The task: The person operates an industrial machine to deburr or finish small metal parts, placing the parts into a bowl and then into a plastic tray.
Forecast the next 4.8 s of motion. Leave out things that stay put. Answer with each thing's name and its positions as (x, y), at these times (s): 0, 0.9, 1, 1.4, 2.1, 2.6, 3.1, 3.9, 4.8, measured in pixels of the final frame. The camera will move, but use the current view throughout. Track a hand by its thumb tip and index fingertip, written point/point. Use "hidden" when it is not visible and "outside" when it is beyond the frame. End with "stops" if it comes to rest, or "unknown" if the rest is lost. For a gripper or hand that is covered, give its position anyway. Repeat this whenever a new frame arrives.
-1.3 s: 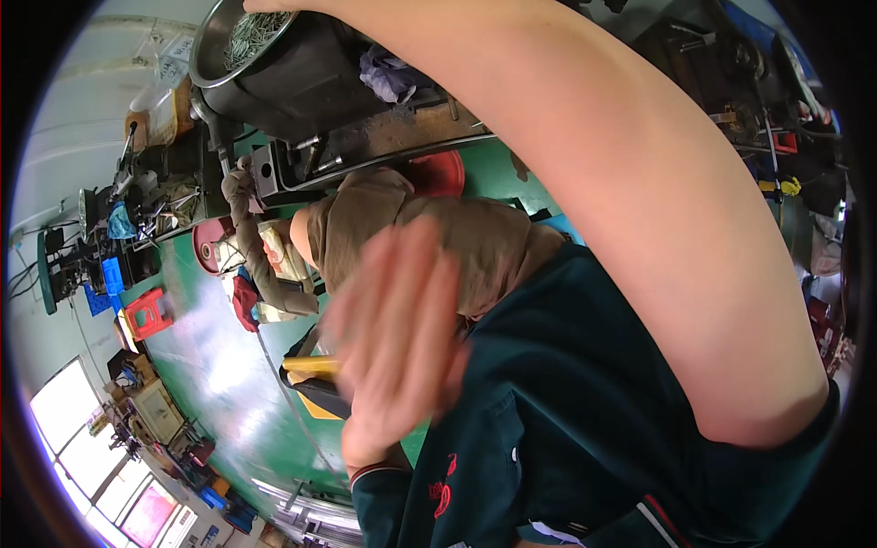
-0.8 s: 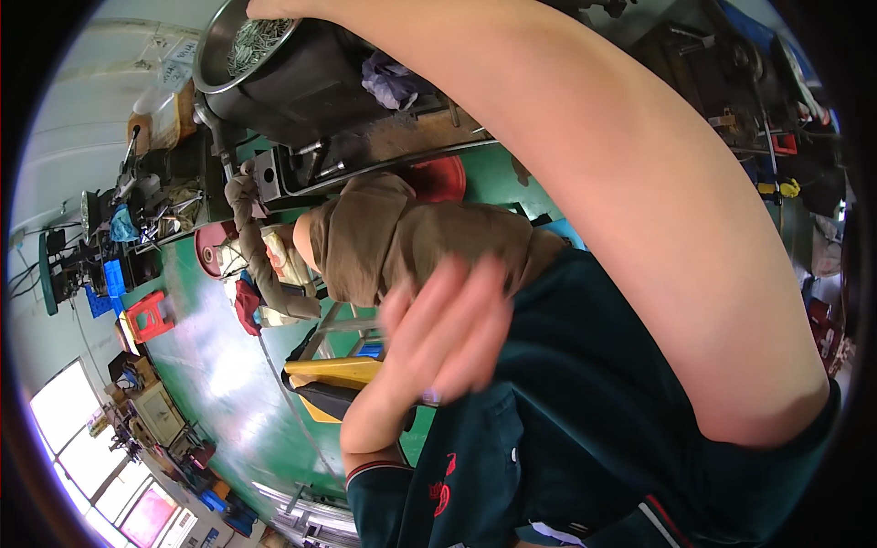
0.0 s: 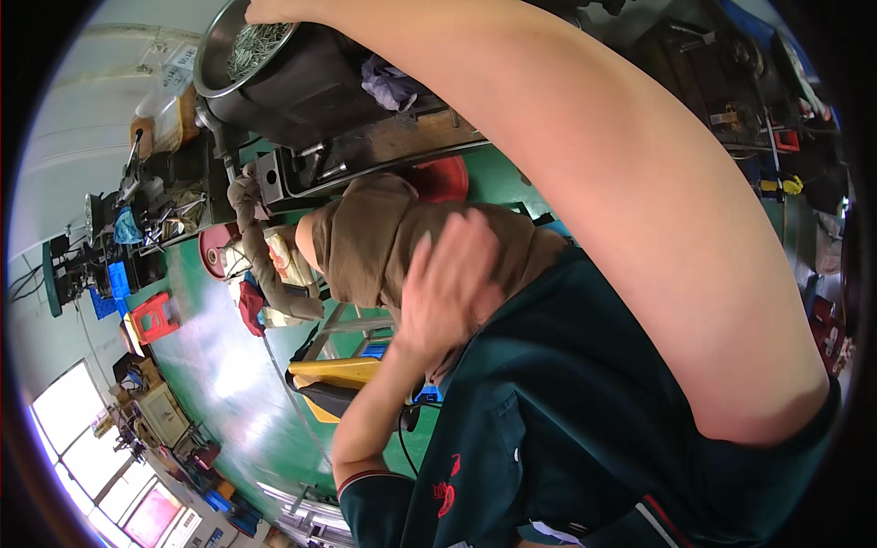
cloth-wrapped clamping lever: (255, 249) (255, 249) (255, 249) (255, 249) (255, 249) (255, 249) (255, 249) (258, 229) (255, 231)
small metal pin: hidden hidden hidden hidden hidden hidden outside (373, 4) (372, 6)
left hand: (495, 283)/(480, 239) (423, 253)/(379, 204) (435, 256)/(383, 198) (488, 269)/(445, 199) (449, 229)/(404, 181) (416, 234)/(384, 187) (266, 246)/(239, 247) (289, 257)/(271, 263) (284, 262)/(270, 267)
right hand: (252, 10)/outside (255, 8)/outside (267, 1)/outside outside outside outside outside (394, 21)/(385, 19) (392, 25)/(392, 10)

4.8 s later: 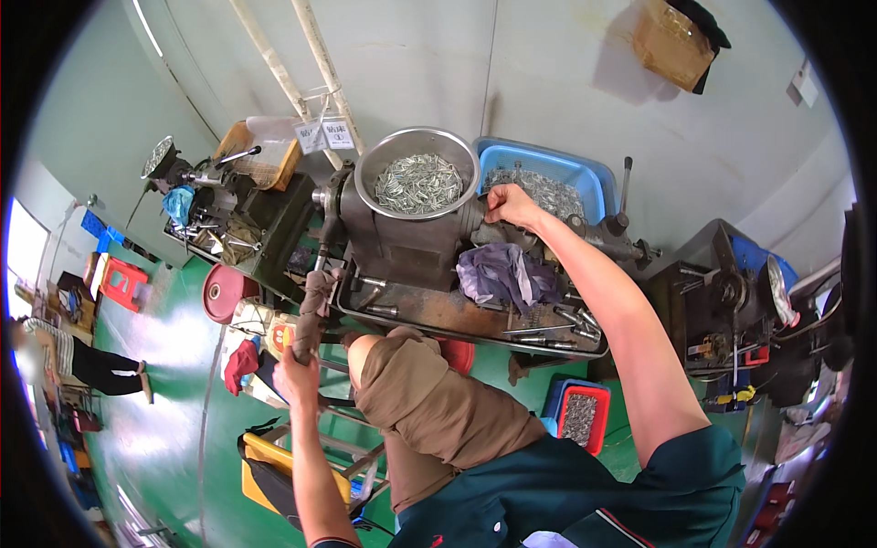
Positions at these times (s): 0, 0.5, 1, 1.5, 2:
cloth-wrapped clamping lever: (310, 318) (277, 312) (277, 307) (281, 304) (283, 304)
metal feed lever with black grip: (626, 182) (626, 182) (645, 232) (646, 245) (647, 244)
left hand: (307, 355)/(292, 350) (272, 342)/(264, 338) stops
right hand: (487, 221)/(494, 209) (540, 181)/(549, 179) (657, 236)/(669, 243) (657, 254)/(672, 271) (657, 252)/(673, 271)

